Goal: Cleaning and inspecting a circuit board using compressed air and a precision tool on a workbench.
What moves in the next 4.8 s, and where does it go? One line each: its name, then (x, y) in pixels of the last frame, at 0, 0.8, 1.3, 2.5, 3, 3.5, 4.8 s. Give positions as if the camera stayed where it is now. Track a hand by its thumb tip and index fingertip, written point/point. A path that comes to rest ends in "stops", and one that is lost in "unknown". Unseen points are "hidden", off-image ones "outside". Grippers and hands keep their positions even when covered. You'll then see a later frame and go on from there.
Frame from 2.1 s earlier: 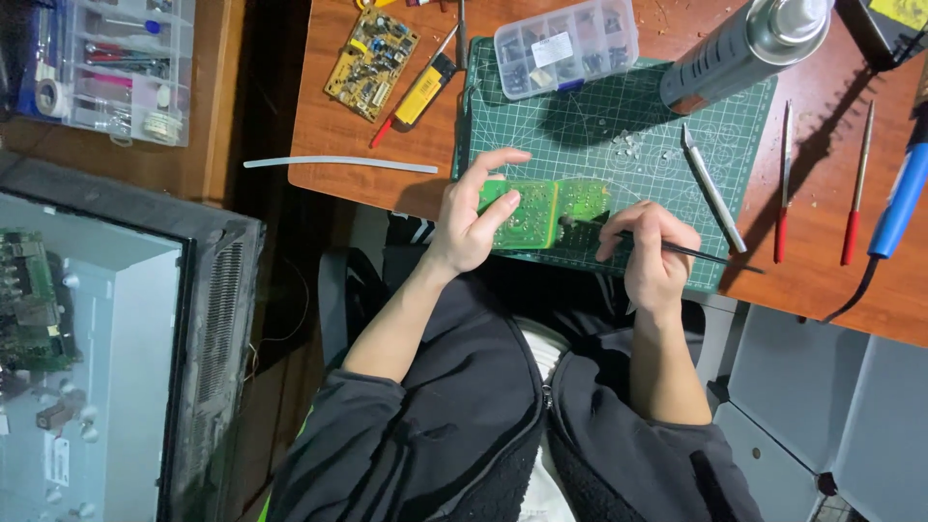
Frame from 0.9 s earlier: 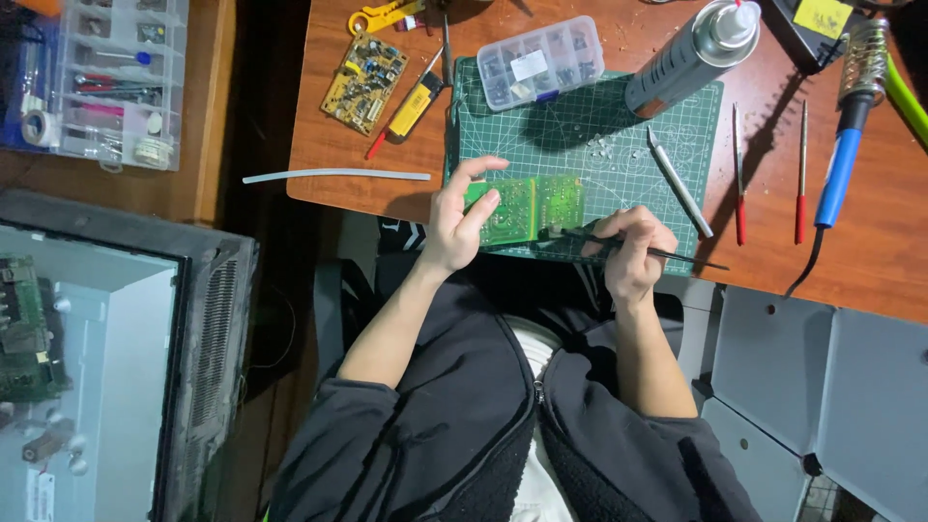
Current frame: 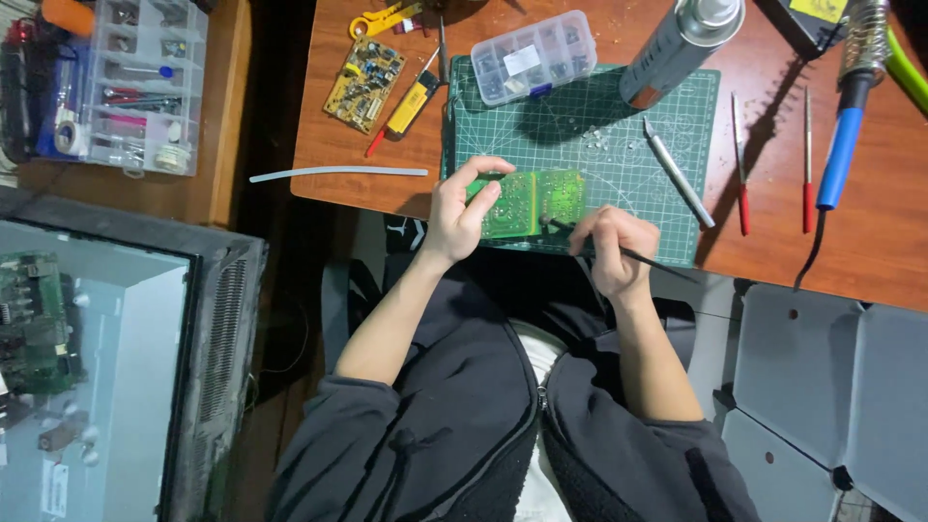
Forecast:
left hand: (496, 183)/(513, 172) (494, 184)/(503, 158) (495, 185)/(506, 162) (495, 179)/(510, 167) (494, 178)/(511, 166) (494, 180)/(512, 168) (496, 179)/(505, 151)
right hand: (602, 213)/(575, 250) (598, 215)/(583, 232) (631, 219)/(590, 229) (636, 222)/(586, 232) (613, 222)/(579, 255) (608, 220)/(578, 241) (625, 198)/(590, 219)

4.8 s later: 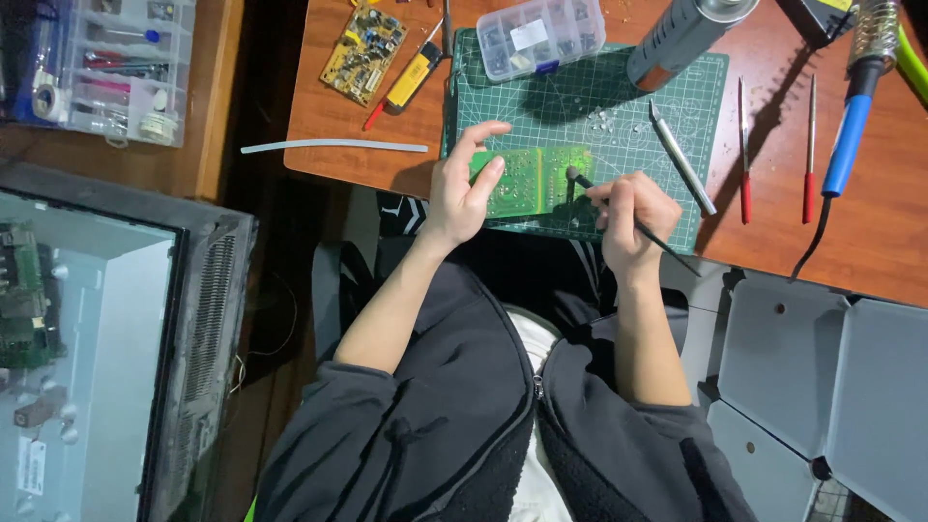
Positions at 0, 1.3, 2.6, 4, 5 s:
thin black brush: (638, 226) (638, 221) (645, 226) (648, 233) (661, 237)
left hand: (498, 156)/(508, 128) (498, 155)/(492, 113) (497, 156)/(485, 104) (501, 156)/(487, 102) (497, 153)/(493, 109)
right hand: (629, 180)/(591, 201) (625, 177)/(604, 190) (632, 198)/(607, 201) (658, 189)/(605, 199) (659, 191)/(609, 214)

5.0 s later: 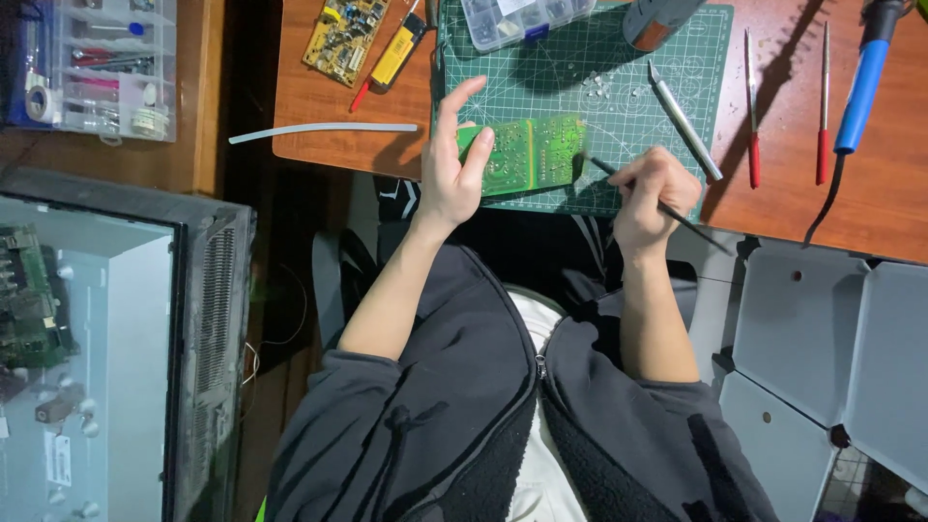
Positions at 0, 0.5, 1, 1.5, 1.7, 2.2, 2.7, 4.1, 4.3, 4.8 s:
thin black brush: (663, 207) (656, 207) (620, 222) (617, 208) (620, 201) (616, 189) (633, 186) (635, 186) (666, 173) (632, 150)
left hand: (486, 128)/(480, 81) (484, 129)/(484, 85) (484, 129)/(485, 85) (483, 130)/(489, 90) (484, 129)/(493, 94) (484, 131)/(502, 110) (493, 137)/(498, 112) (493, 132)/(493, 107) (482, 126)/(484, 104) (519, 156)/(494, 89)
right hand: (659, 158)/(609, 186) (655, 158)/(606, 185) (603, 177)/(570, 213) (596, 161)/(563, 196) (598, 156)/(565, 178) (585, 151)/(586, 160) (623, 143)/(588, 156) (623, 138)/(591, 177) (658, 128)/(624, 169) (656, 124)/(614, 149)

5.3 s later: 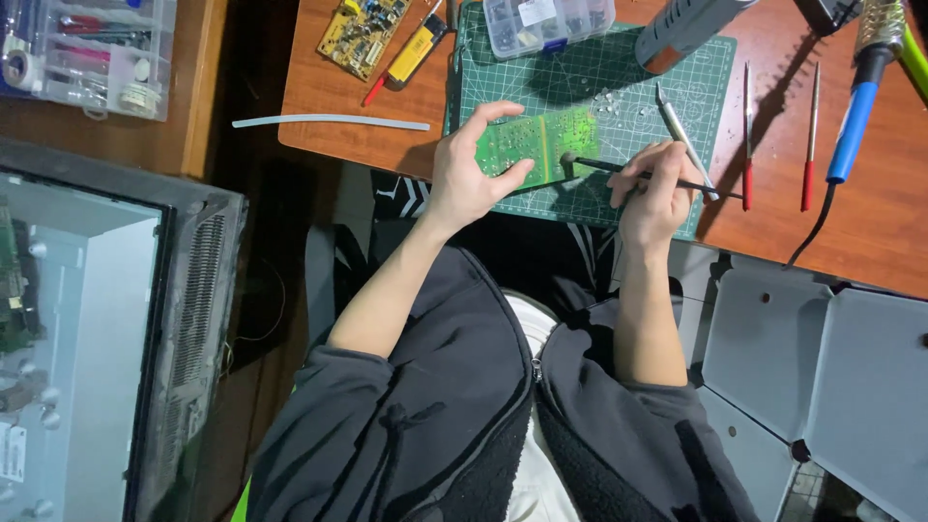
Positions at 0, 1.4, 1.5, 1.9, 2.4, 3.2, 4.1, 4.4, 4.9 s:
thin black brush: (648, 177) (647, 201) (651, 202) (623, 197) (628, 199) (651, 196) (657, 203) (658, 206) (656, 212)
right hand: (682, 147)/(623, 174) (639, 170)/(600, 191) (645, 171)/(602, 195) (639, 180)/(595, 192) (656, 174)/(601, 190) (683, 176)/(621, 188) (687, 183)/(626, 195) (688, 183)/(629, 203) (683, 186)/(619, 206)

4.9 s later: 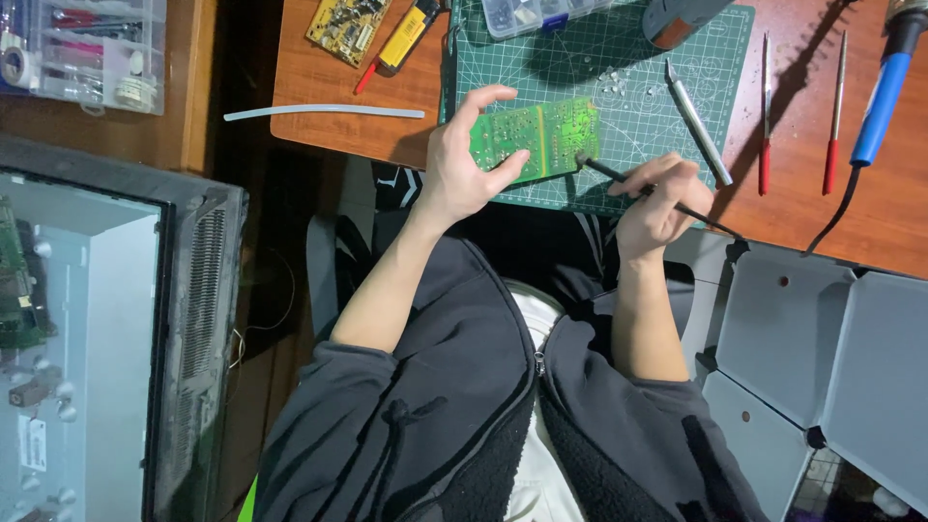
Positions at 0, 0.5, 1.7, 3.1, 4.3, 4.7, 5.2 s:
thin black brush: (661, 199) (663, 211) (667, 215) (667, 213) (663, 177) (668, 187) (669, 183)
right hand: (690, 171)/(623, 193) (685, 179)/(616, 202) (692, 182)/(624, 200) (699, 180)/(627, 202) (679, 159)/(638, 156) (684, 164)/(635, 165) (684, 155)/(633, 166)

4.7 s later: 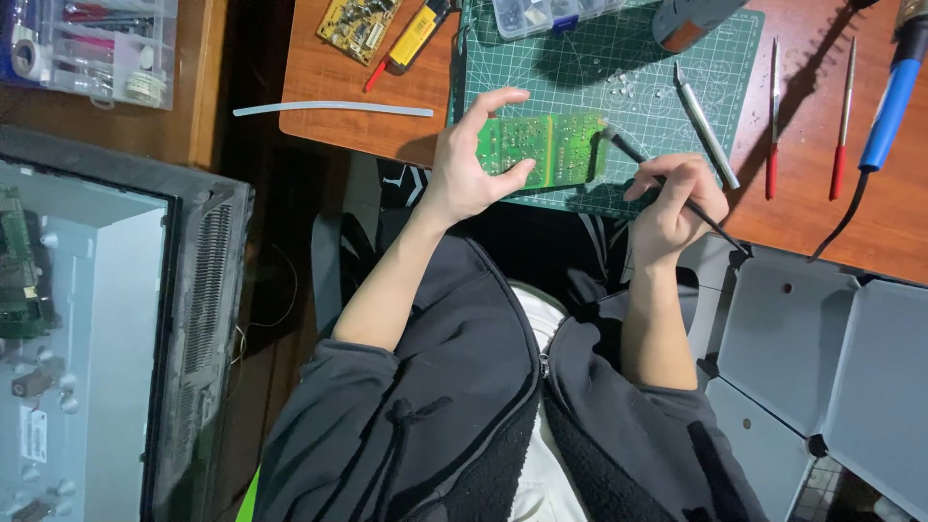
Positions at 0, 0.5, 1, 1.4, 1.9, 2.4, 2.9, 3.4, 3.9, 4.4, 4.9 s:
thin black brush: (674, 190) (676, 185) (677, 194) (665, 197) (665, 195) (650, 193) (661, 205) (672, 202) (668, 196) (658, 193) (639, 180)
right hand: (691, 167)/(641, 167) (691, 157)/(639, 169) (702, 165)/(646, 181) (689, 164)/(629, 174) (687, 169)/(630, 186) (669, 177)/(615, 184) (707, 197)/(623, 207) (709, 173)/(636, 198) (688, 160)/(636, 195) (655, 155)/(627, 199) (633, 143)/(609, 179)

